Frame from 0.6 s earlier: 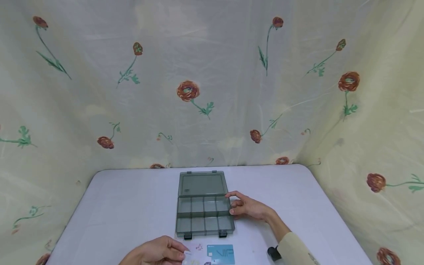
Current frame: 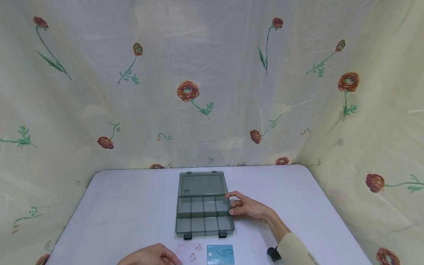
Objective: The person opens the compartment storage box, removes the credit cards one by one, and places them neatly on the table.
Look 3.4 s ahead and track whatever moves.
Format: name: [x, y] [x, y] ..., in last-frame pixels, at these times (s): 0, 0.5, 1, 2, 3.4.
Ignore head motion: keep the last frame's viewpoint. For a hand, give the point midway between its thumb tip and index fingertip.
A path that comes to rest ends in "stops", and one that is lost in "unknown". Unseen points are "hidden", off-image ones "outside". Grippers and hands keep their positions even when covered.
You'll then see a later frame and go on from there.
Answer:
left hand: [186, 259] [187, 260] [187, 259] [185, 255] [189, 200]

